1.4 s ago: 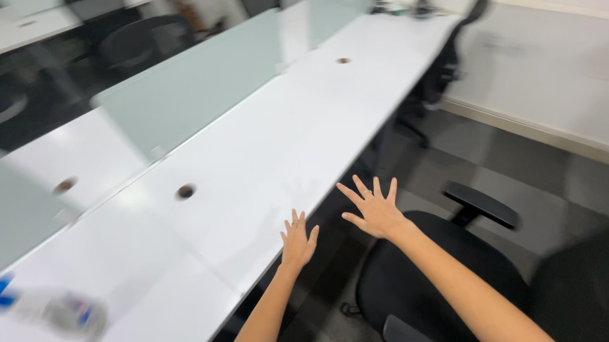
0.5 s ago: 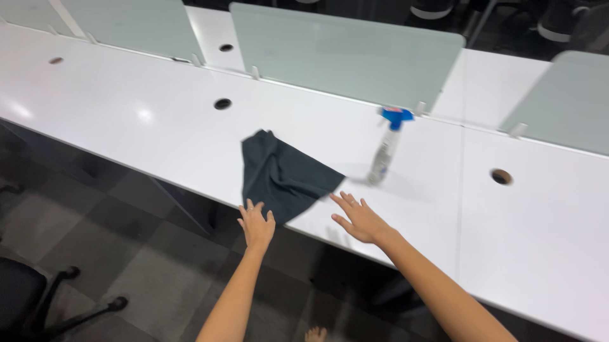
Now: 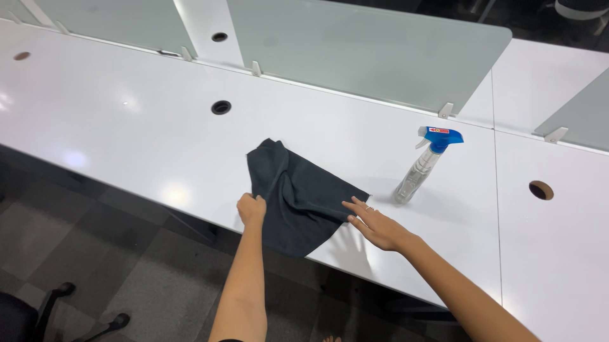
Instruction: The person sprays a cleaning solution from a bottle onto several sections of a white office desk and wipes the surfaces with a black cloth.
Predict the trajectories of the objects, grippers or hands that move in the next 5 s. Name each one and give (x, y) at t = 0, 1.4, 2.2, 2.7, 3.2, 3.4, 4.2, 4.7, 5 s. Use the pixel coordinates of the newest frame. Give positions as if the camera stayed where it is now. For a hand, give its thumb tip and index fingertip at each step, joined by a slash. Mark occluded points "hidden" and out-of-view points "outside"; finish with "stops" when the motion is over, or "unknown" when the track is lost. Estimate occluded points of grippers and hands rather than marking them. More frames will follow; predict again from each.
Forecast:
black cloth: (300, 198) (574, 295) (572, 221) (571, 190) (517, 174) (511, 166) (482, 141) (473, 132) (477, 129)
left hand: (259, 196)/(251, 196) (577, 261)/(576, 257) (489, 162)/(490, 157) (412, 149)/(406, 147) (381, 133)/(374, 126) (381, 129)/(375, 120) stops
right hand: (351, 219)/(346, 204) (606, 246)/(594, 244) unknown

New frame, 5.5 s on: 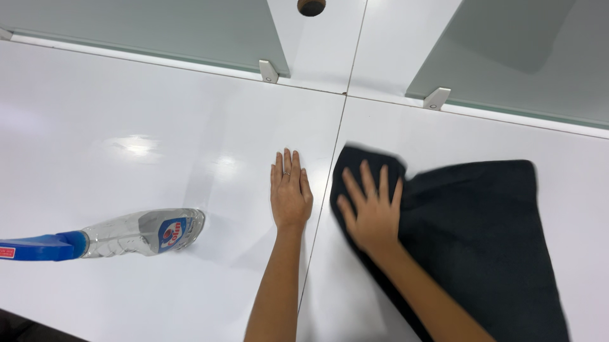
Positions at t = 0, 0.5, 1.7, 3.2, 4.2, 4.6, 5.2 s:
black cloth: (462, 237) (474, 209) (446, 295) outside (471, 298) (467, 208) (424, 210)
left hand: (301, 170)/(294, 152) (301, 169)/(295, 152) (303, 179)/(293, 160) (291, 299)/(289, 273) (295, 208)/(284, 187) stops
right hand: (339, 201)/(345, 173) (379, 140)/(391, 112) (326, 237)/(336, 205) outside (369, 242)/(372, 213) (381, 150)/(385, 124) (402, 217)/(427, 183)

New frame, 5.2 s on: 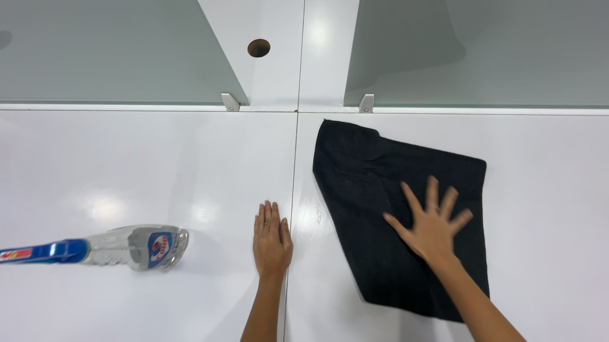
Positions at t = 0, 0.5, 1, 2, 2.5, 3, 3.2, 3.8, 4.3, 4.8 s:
black cloth: (400, 209) (327, 267) (320, 281) stops
clear spray bottle with blue nozzle: (114, 248) (114, 248) (114, 248) outside outside outside outside outside outside outside
left hand: (283, 218)/(274, 202) (249, 268)/(224, 256) (175, 260)/(93, 264) outside outside/(405, 267) (427, 335)/(378, 268) (428, 333)/(379, 266) (441, 321)/(389, 260) (506, 266)/(452, 204) (580, 210)/(500, 165)
right hand: (381, 217)/(399, 185) (301, 295)/(311, 260) (278, 299)/(290, 251) outside/(410, 337) outside outside outside outside outside outside

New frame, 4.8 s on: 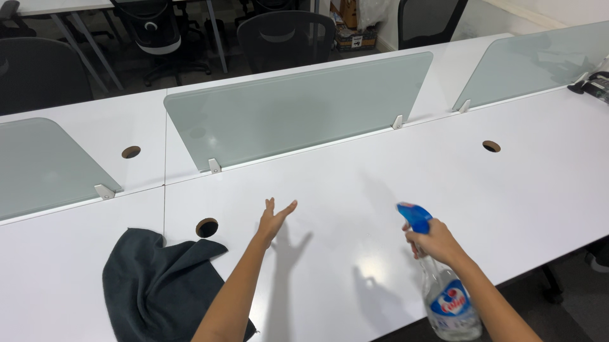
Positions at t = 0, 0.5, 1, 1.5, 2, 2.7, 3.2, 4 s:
black cloth: (164, 287) (164, 287) (164, 287) (164, 287) (164, 287) (146, 328) (262, 283) (243, 258)
clear spray bottle with blue nozzle: (438, 280) (388, 243) (301, 231) (172, 288) outside outside outside outside
left hand: (298, 207)/(272, 199) (285, 219)/(264, 196) (303, 263)/(287, 230) (173, 320)/(149, 313) outside outside outside (152, 290)/(130, 284)
right hand: (409, 238)/(406, 234) (361, 208)/(359, 206) (277, 232)/(271, 216) outside/(143, 287) (106, 327)/(108, 311) outside/(163, 324) (283, 303)/(293, 293) (171, 292)/(177, 270)

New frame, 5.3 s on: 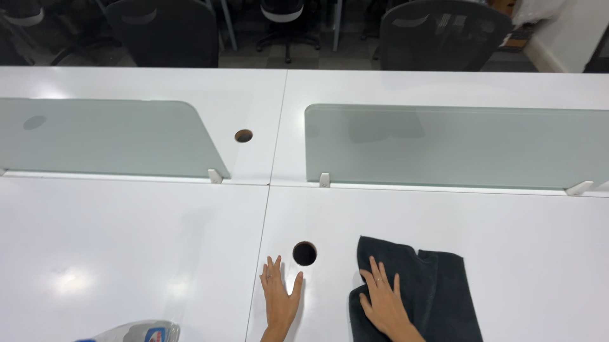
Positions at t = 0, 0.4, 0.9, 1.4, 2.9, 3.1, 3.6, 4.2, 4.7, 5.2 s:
black cloth: (419, 293) (404, 285) (399, 285) (359, 248) (364, 257) (344, 261) (333, 273) (327, 236) (364, 261) (334, 322)
left hand: (301, 274)/(278, 258) (278, 258)/(261, 245) (273, 231)/(268, 218) (275, 226)/(263, 214) (274, 227)/(265, 216) (275, 227)/(265, 216) (275, 228)/(265, 217) (275, 227)/(261, 214) (268, 232)/(261, 217) (272, 232)/(261, 219)
right hand: (361, 295)/(364, 272) (338, 267)/(339, 248) (351, 254)/(362, 233) (298, 213)/(304, 196) (345, 209)/(358, 194) (307, 225)/(314, 207) (271, 264)/(270, 246) (271, 200)/(272, 183) (344, 225)/(344, 208) (307, 289)/(317, 265)

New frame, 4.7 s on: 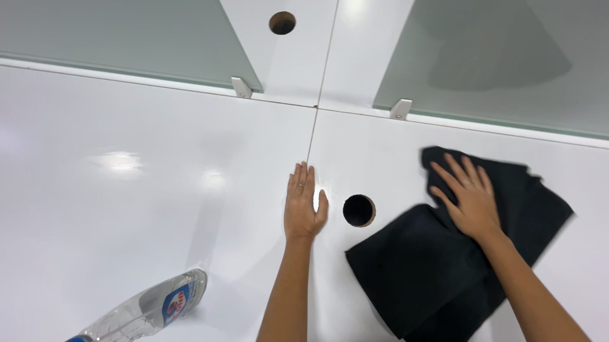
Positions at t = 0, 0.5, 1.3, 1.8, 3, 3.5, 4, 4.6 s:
black cloth: (457, 247) (405, 318) (360, 333) outside outside outside outside outside
left hand: (320, 191)/(310, 167) (327, 194)/(310, 171) (289, 252)/(288, 231) (298, 295)/(286, 265) (301, 325)/(297, 296) outside outside outside
right hand: (432, 190)/(434, 164) (372, 271)/(387, 243) (302, 282)/(301, 253) (409, 329)/(422, 297) outside outside outside/(422, 335) outside

